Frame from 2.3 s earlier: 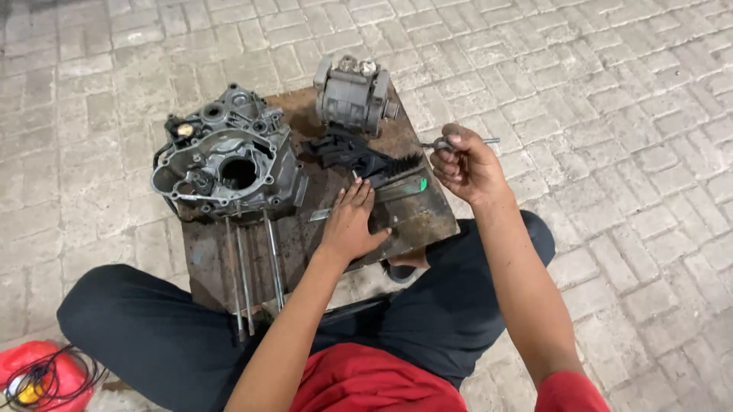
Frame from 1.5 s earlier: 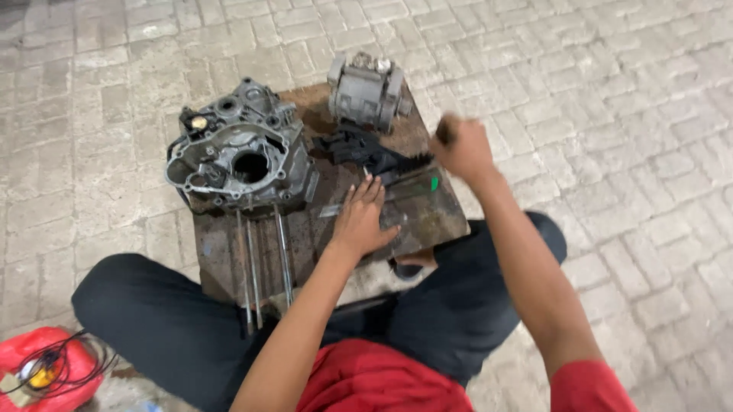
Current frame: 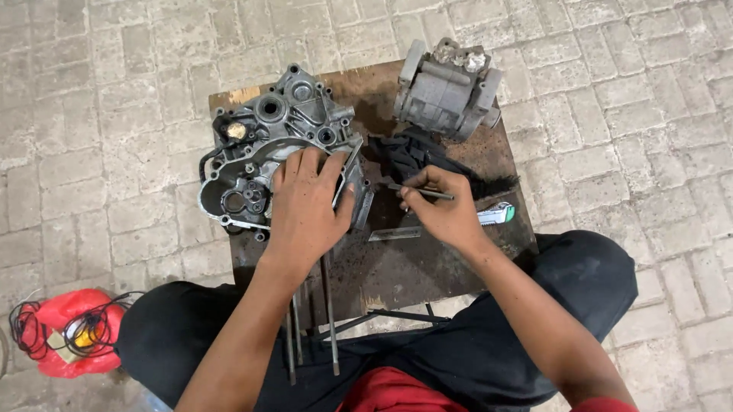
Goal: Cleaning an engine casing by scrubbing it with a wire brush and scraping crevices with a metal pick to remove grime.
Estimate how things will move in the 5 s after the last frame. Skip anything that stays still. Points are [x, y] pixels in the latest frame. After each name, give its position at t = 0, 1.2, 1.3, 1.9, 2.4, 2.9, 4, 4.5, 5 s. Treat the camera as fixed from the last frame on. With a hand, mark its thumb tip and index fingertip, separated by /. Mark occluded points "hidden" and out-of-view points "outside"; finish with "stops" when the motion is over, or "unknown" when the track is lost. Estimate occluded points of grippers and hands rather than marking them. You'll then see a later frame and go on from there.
wire brush: [490, 189] [482, 197] [484, 197] [508, 176] [497, 182] [509, 161] [411, 247] [386, 235] [397, 235]
grey metal engine casing: [284, 158] [296, 161] [296, 165] [298, 173] [302, 177] [302, 177] [289, 180] [299, 178] [304, 176]
metal pick: [420, 191] [395, 222] stops
black cloth: [418, 157] [418, 157] [418, 157] [443, 165] [446, 175] [459, 190] [417, 168] stops
left hand: [347, 187]/[343, 157] [358, 201]/[355, 167] [362, 206]/[360, 170] [349, 200]/[357, 175] [398, 182]/[427, 149] [444, 186]/[433, 183] [352, 194]/[365, 188] [330, 222]/[334, 201] [340, 226]/[336, 198]
right hand: [410, 188]/[405, 193] [432, 225]/[429, 203] [430, 223]/[426, 204] [508, 168]/[552, 155] [575, 138]/[566, 135] [581, 165]/[547, 168] [423, 268]/[408, 248] [391, 279]/[399, 230] [409, 275]/[408, 229]

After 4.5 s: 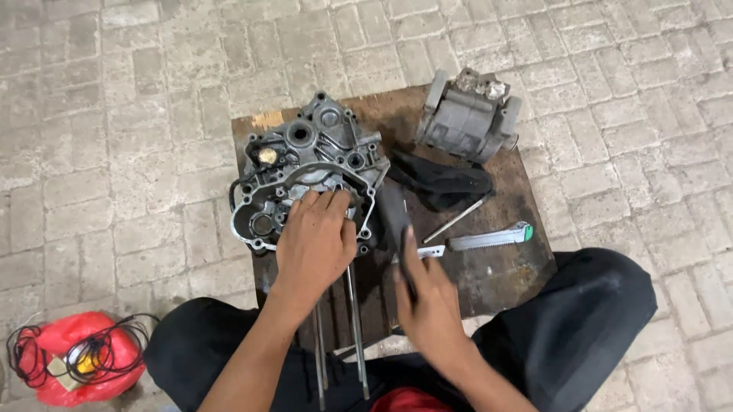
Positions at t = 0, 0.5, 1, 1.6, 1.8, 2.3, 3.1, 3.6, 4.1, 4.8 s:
wire brush: [400, 235] [411, 237] [442, 210] [411, 208] [403, 227] [410, 225] [411, 224] [397, 246] [421, 226] [401, 242]
left hand: [340, 223]/[345, 202] [349, 226]/[345, 198] [347, 227]/[346, 206] [340, 216]/[339, 206] [339, 213]/[340, 204] [340, 210]/[342, 205] [343, 211]/[343, 202] [342, 215]/[342, 205] [346, 213]/[348, 201] [373, 221]/[353, 216]
right hand: [400, 279]/[408, 230] [416, 275]/[416, 229] [463, 291]/[460, 265] [406, 220]/[424, 191] [392, 250]/[408, 215] [399, 248]/[426, 213] [395, 249]/[429, 218] [382, 273]/[409, 233] [422, 232]/[416, 227] [392, 261]/[411, 219]

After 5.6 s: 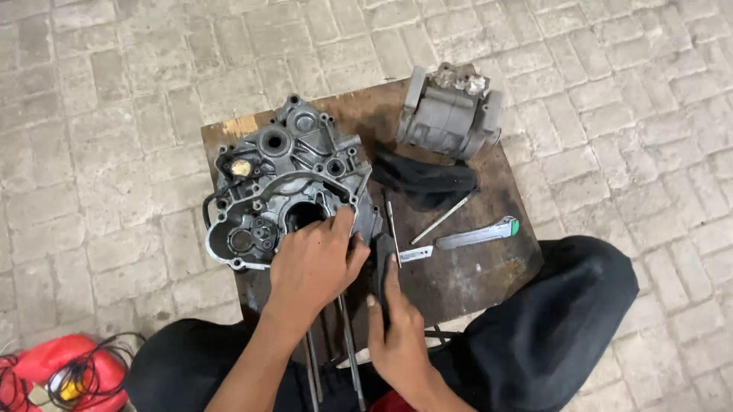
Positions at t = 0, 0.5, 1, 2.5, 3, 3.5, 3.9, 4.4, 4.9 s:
wire brush: [383, 280] [393, 226] [390, 240] [375, 302] [387, 259] [389, 249] [389, 233] [390, 241] [384, 221]
right hand: [373, 305]/[392, 259] [385, 244]/[408, 201] [381, 261]/[405, 216] [379, 297]/[391, 260] [393, 255]/[404, 228] [393, 241]/[409, 208] [384, 239]/[399, 190] [396, 259]/[399, 213] [393, 239]/[389, 193]

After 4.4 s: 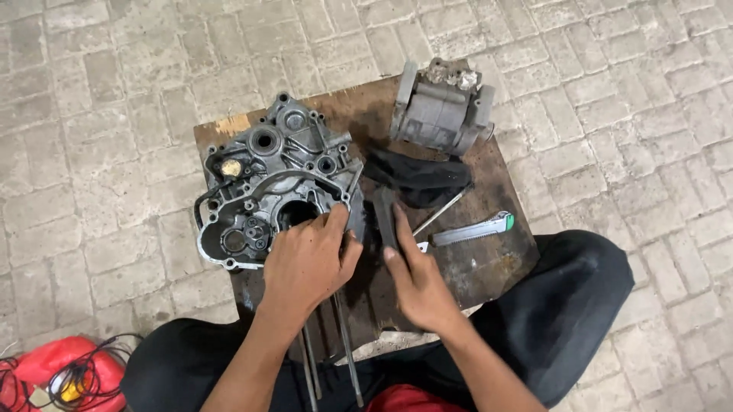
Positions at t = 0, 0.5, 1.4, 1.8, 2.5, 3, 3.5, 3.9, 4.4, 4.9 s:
wire brush: [388, 235] [382, 214] [381, 229] [388, 229] [382, 213] [389, 228] [374, 273] [375, 273] [380, 249] [383, 229]
right hand: [394, 251]/[396, 206] [390, 232]/[386, 187] [387, 243]/[388, 200] [393, 241]/[395, 201] [385, 222]/[391, 181] [389, 243]/[385, 194] [371, 291]/[385, 239] [368, 292]/[390, 243] [371, 265]/[395, 221] [379, 226]/[404, 194]

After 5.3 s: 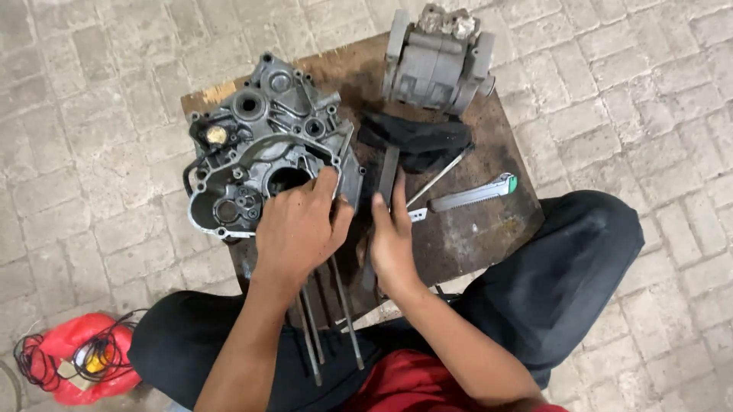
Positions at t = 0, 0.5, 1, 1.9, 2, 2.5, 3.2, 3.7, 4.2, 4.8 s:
wire brush: [380, 212] [372, 270] [399, 284] [395, 258] [391, 252] [379, 195] [362, 229] [412, 205] [383, 181] [398, 172]
grey metal engine casing: [273, 153] [272, 161] [271, 159] [273, 159] [273, 159] [268, 168] [270, 166] [270, 163] [262, 165] [262, 163]
left hand: [333, 198]/[326, 196] [336, 203]/[322, 195] [337, 203]/[317, 191] [324, 213]/[309, 202] [324, 214]/[310, 202] [331, 219]/[313, 214] [334, 241]/[326, 200] [345, 240]/[325, 212] [335, 238]/[319, 208] [333, 233]/[319, 213]
right hand: [383, 198]/[402, 174] [370, 258]/[394, 225] [395, 267]/[410, 230] [392, 258]/[402, 214] [386, 253]/[396, 210] [379, 202]/[385, 163] [358, 257]/[371, 198] [411, 221]/[394, 174] [381, 198]/[364, 168] [395, 185]/[387, 164]

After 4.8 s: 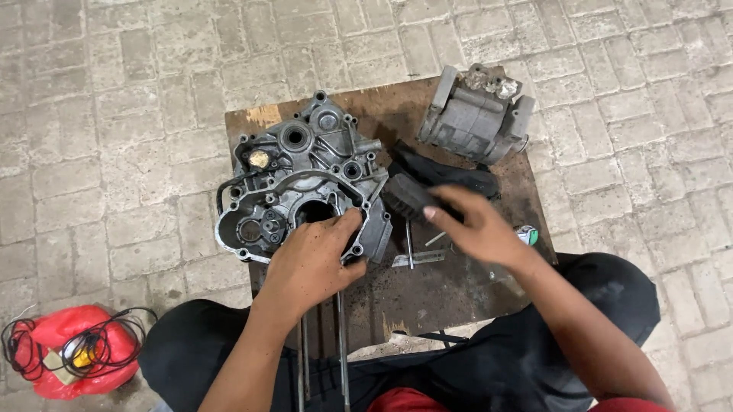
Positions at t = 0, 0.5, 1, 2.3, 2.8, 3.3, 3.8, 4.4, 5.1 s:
wire brush: [429, 206] [407, 246] [398, 231] [395, 221] [397, 197] [391, 176] [387, 160] [373, 153] [402, 215]
left hand: [360, 260]/[349, 238] [365, 252]/[348, 238] [366, 256]/[351, 238] [359, 257]/[353, 231] [366, 244]/[354, 227] [367, 247]/[355, 229] [363, 245]/[353, 224] stops
right hand: [426, 218]/[419, 196] [403, 226]/[400, 254] [400, 203]/[383, 233] [410, 188]/[388, 213] [394, 205]/[411, 161] [387, 190]/[406, 144] [383, 170]/[405, 132] [371, 171]/[389, 124] [408, 178]/[393, 201]

